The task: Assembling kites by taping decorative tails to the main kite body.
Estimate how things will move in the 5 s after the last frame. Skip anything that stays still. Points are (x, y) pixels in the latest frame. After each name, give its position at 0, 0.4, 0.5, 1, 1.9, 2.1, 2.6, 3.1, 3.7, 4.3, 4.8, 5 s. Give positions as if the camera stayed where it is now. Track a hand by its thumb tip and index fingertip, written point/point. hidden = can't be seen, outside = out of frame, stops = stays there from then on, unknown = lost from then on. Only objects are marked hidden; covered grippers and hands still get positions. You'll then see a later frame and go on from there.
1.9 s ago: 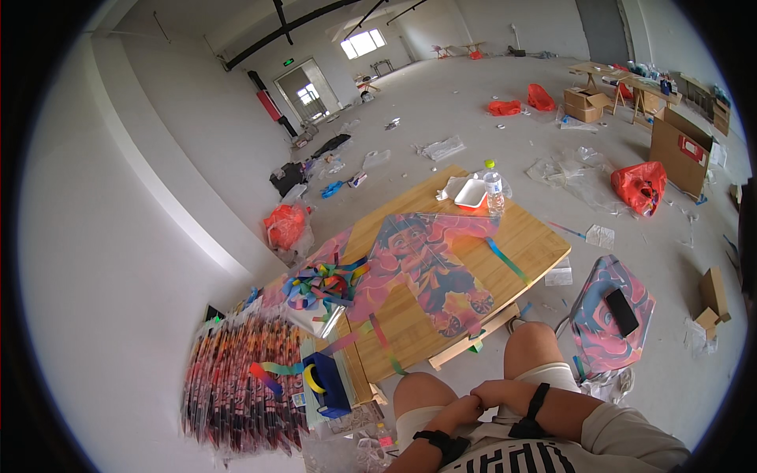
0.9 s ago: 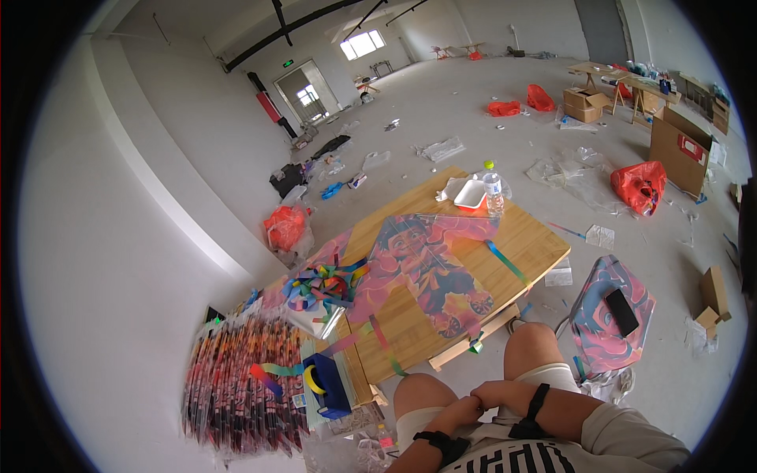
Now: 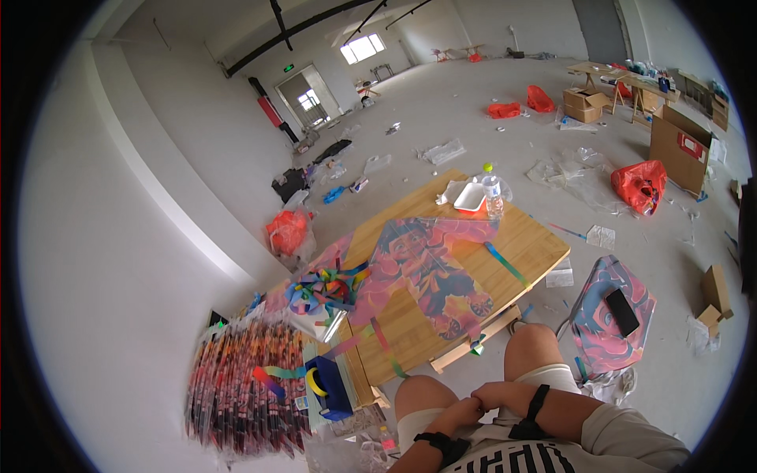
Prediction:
left hand: (483, 412)/(482, 410) (481, 412)/(482, 410) (481, 412)/(483, 410) (482, 411)/(483, 410) (483, 412)/(482, 409) (481, 411)/(483, 409) (481, 411)/(483, 410) (483, 411)/(482, 409) (485, 411)/(486, 406) (476, 396)/(482, 391) (480, 343)/(474, 338) (489, 345)/(489, 343)
right hand: (484, 410)/(477, 406) (485, 411)/(477, 406) (486, 410)/(477, 406) (485, 411)/(477, 405) (484, 410)/(477, 405) (485, 410)/(477, 406) (487, 410)/(477, 405) (486, 411)/(478, 405) (484, 411)/(476, 403) (473, 392)/(464, 380) (504, 342)/(500, 338) (522, 330)/(518, 325)

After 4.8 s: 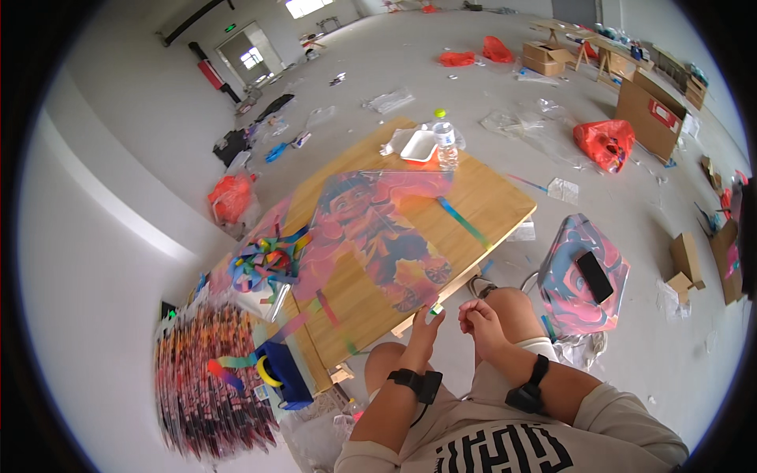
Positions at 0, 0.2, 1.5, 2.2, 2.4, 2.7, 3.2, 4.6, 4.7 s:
rainbow ribbon kite tail: (436, 309) (445, 303) (487, 348) (525, 331) (510, 316) (502, 319) (508, 345) (487, 326) (490, 323)
left hand: (441, 312)/(433, 304) (451, 314)/(451, 311) (416, 304)/(414, 297) (473, 353)/(465, 334) (509, 372)/(509, 343) (505, 354)/(511, 334) (491, 368)/(502, 341) (497, 364)/(494, 348) (494, 364)/(489, 344)
right hand: (468, 313)/(463, 309) (488, 299)/(484, 294) (526, 386)/(505, 370) (567, 368)/(551, 354) (561, 360)/(539, 343) (537, 347)/(516, 332) (571, 332)/(526, 333) (496, 357)/(502, 322) (491, 366)/(501, 323)

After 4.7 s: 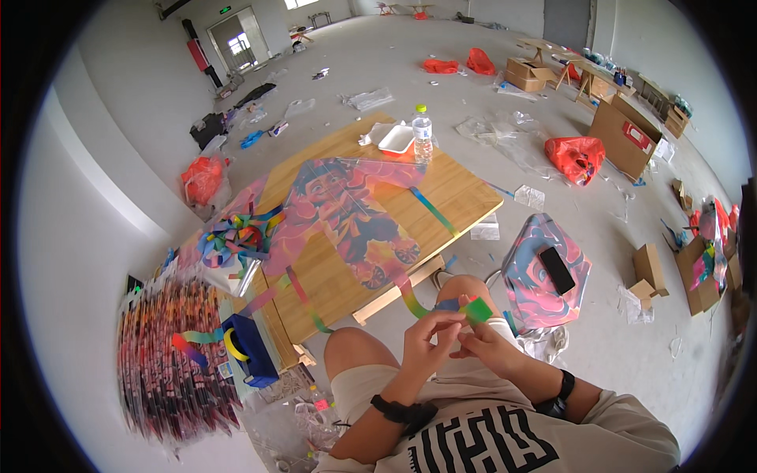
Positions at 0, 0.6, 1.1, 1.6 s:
rainbow ribbon kite tail: (455, 305) (464, 306) (452, 307) (450, 328)
left hand: (463, 333)/(457, 315) (469, 328)/(458, 302) (463, 328)/(463, 318) (443, 329)/(449, 328)
right hand: (459, 338)/(468, 299) (469, 350)/(474, 342) (467, 349)/(473, 344) (484, 325)/(471, 304)

